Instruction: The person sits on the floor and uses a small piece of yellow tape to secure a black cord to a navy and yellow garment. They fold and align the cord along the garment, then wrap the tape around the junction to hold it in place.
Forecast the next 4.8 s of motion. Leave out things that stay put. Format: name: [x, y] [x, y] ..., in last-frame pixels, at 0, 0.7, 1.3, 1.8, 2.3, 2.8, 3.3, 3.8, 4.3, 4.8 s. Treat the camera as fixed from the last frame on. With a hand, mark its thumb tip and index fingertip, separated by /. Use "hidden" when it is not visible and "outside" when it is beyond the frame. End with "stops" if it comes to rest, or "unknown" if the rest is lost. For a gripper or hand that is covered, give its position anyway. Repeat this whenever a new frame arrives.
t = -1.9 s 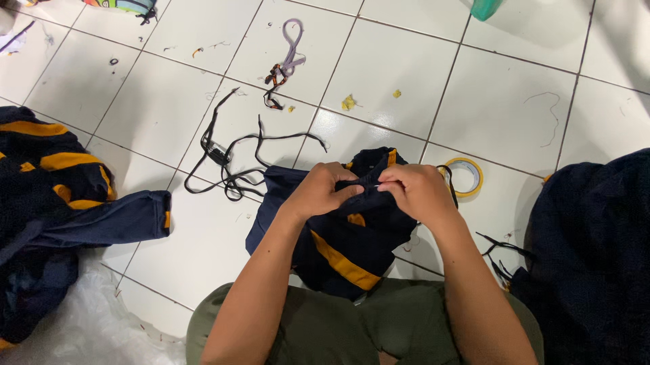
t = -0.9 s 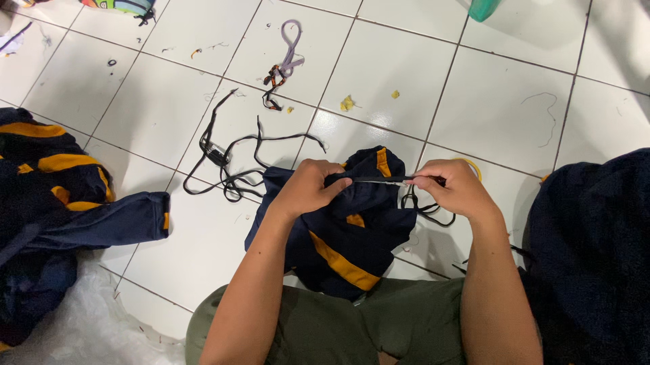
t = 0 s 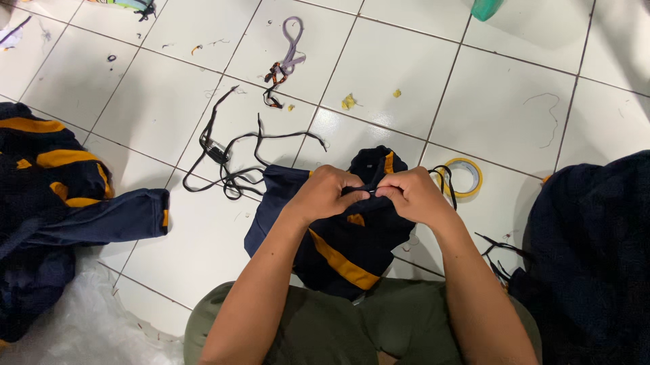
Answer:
navy and yellow shorts: [335, 228] [335, 229] [349, 226] [347, 230] [349, 228] stops
black drawstring cord: [447, 180] [445, 180] [437, 223] [438, 220] [440, 218] [448, 171] [443, 223] [442, 222] [441, 222] [444, 202]
left hand: [369, 194]/[361, 200] [368, 190]/[360, 199] [349, 179]/[328, 181] [358, 187]/[359, 186] [336, 181]/[332, 183] [364, 194]/[353, 190] [352, 179]/[361, 181] [362, 189]/[366, 191] [352, 186]/[351, 190] [349, 188]/[348, 192]
right hand: [377, 185]/[382, 198] [372, 185]/[375, 195] [393, 179]/[404, 182] [384, 179]/[405, 188] [413, 183]/[427, 177] [388, 184]/[392, 185] [405, 181]/[411, 190] [392, 183]/[398, 188] [404, 181]/[407, 185] [398, 175]/[407, 187]

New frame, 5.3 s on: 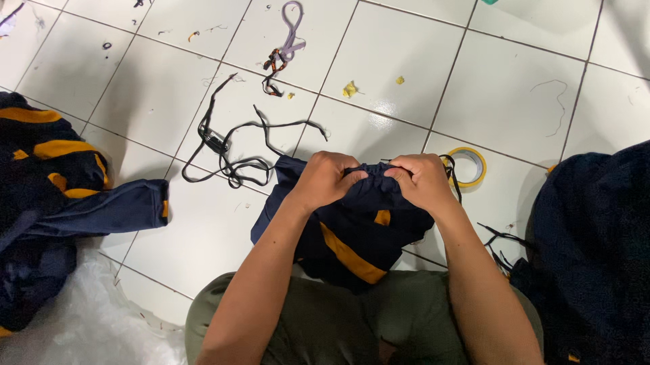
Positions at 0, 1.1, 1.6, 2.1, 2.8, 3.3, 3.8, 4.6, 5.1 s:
navy and yellow shorts: [347, 221] [358, 217] [355, 219] [354, 217] [351, 216] [359, 215] [355, 216] [356, 218] [357, 208]
black drawstring cord: [450, 172] hidden hidden [452, 167] [443, 190] [436, 208] [433, 153] [436, 154] [437, 205]
left hand: [365, 171]/[351, 181] [362, 176]/[354, 180] [367, 180]/[366, 174] [362, 175]/[355, 182] [366, 176]/[354, 184] [368, 179]/[358, 181] [373, 179]/[374, 181] [365, 171]/[360, 175] [340, 163]/[327, 166]
right hand: [385, 167]/[391, 177] [408, 166]/[414, 171] [400, 166]/[400, 175] [397, 168]/[394, 175] [384, 179]/[394, 147] [412, 164]/[419, 170] [394, 169]/[408, 182] [390, 169]/[398, 176] [424, 162]/[431, 163]

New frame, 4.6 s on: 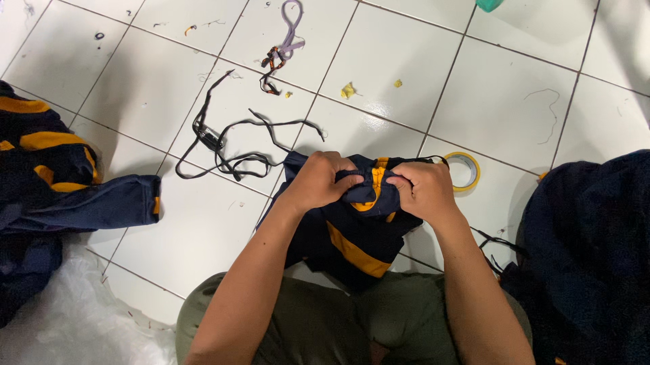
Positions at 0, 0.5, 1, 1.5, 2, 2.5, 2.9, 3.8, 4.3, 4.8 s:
black drawstring cord: [435, 159] [434, 210] [430, 213] [405, 158] [424, 157] [435, 163] [411, 155] [404, 159] stops
left hand: [363, 174]/[358, 178] [339, 166]/[326, 168] [360, 199]/[342, 184] [362, 178]/[359, 182] [365, 180]/[364, 178] [367, 184]/[353, 196] [318, 164]/[304, 172] [358, 187]/[347, 190] [354, 175]/[350, 179] [355, 181]/[353, 184]
right hand: [389, 173]/[396, 180] [421, 167]/[429, 167] [407, 176]/[407, 175] [416, 174]/[419, 180] [401, 171]/[406, 179] [387, 178]/[393, 184] [432, 173]/[442, 172] [420, 171]/[426, 177] [415, 170]/[416, 178] [410, 172]/[410, 179]

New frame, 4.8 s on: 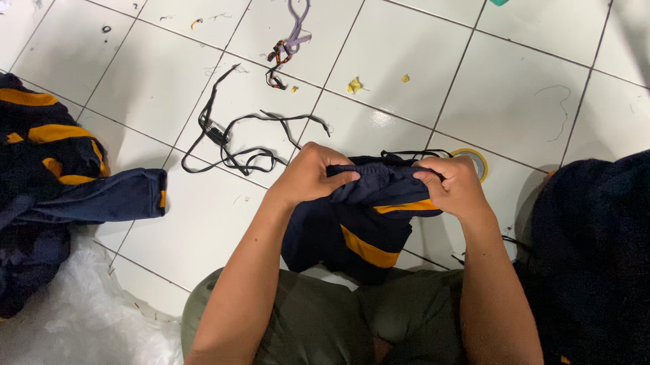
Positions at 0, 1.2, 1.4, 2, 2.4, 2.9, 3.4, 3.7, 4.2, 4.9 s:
black drawstring cord: [411, 153] [438, 150] [403, 151] [412, 153] [423, 152] hidden hidden hidden [411, 149] [421, 153]
left hand: [358, 174]/[356, 178] [373, 189]/[357, 188] [352, 184]/[337, 183] [360, 181]/[355, 175] [363, 179]/[359, 184] [340, 170]/[330, 172] [361, 193]/[338, 188] [363, 178]/[359, 182] [365, 178]/[366, 181] [371, 182]/[369, 186]
right hand: [414, 165]/[414, 173] [385, 180]/[390, 174] [419, 173]/[415, 169] [404, 171]/[404, 171] [395, 171]/[396, 177] [427, 165]/[439, 164] [428, 168]/[430, 175] [406, 171]/[429, 178] [398, 169]/[420, 175] [384, 174]/[400, 179]

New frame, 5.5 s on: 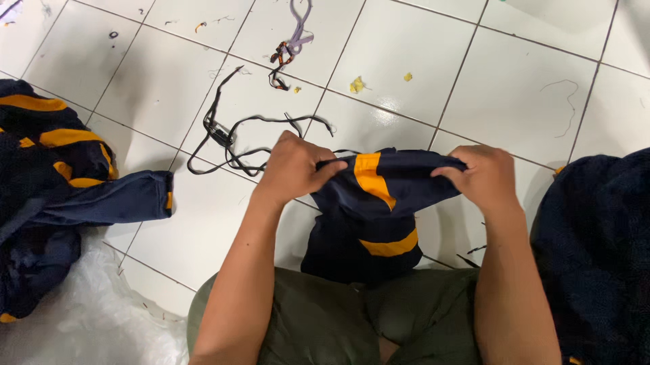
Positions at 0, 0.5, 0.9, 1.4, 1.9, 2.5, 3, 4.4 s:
black drawstring cord: [429, 155] [432, 155] [415, 153] [415, 152] [395, 147] [389, 141] stops
left hand: [344, 166]/[331, 172] [364, 189]/[354, 185] [387, 189]/[387, 188] [381, 189]/[381, 192] [318, 163]/[317, 173] [379, 190]/[373, 195] [366, 179]/[364, 180] [392, 198]/[396, 183]
right hand: [429, 171]/[451, 168] [431, 171]/[441, 180] [401, 178]/[424, 188] [395, 176]/[410, 186] [441, 167]/[467, 171] [392, 180]/[398, 186] [412, 176]/[412, 176] [413, 185]/[423, 185]

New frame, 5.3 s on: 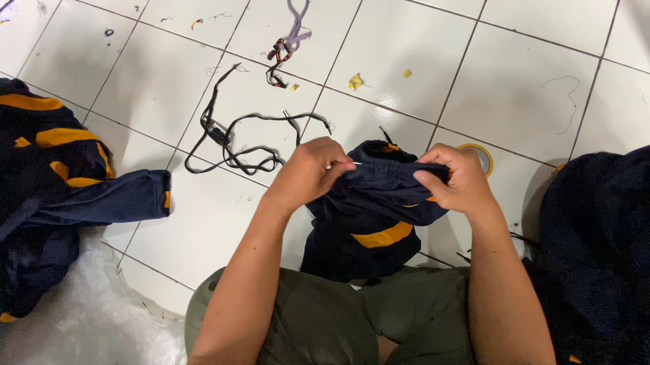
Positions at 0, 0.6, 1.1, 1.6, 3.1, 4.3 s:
navy and yellow shorts: [371, 208] [388, 201] [396, 200] [383, 203] [378, 218] [378, 200]
black drawstring cord: [386, 136] [343, 151] [347, 149] [352, 154] [354, 154] hidden
thin metal threading needle with yellow tip: [347, 164] [323, 140] [331, 154] [338, 166] [319, 166] hidden
left hand: [356, 165]/[348, 166] [290, 144]/[281, 150] [297, 150]/[291, 156] [323, 179]/[322, 163] [404, 186]/[379, 194] [332, 162]/[289, 176]
right hand: [416, 171]/[421, 165] [470, 163]/[476, 161] [482, 161]/[484, 159] [428, 171]/[428, 172] [397, 200]/[391, 193] [462, 161]/[483, 157]

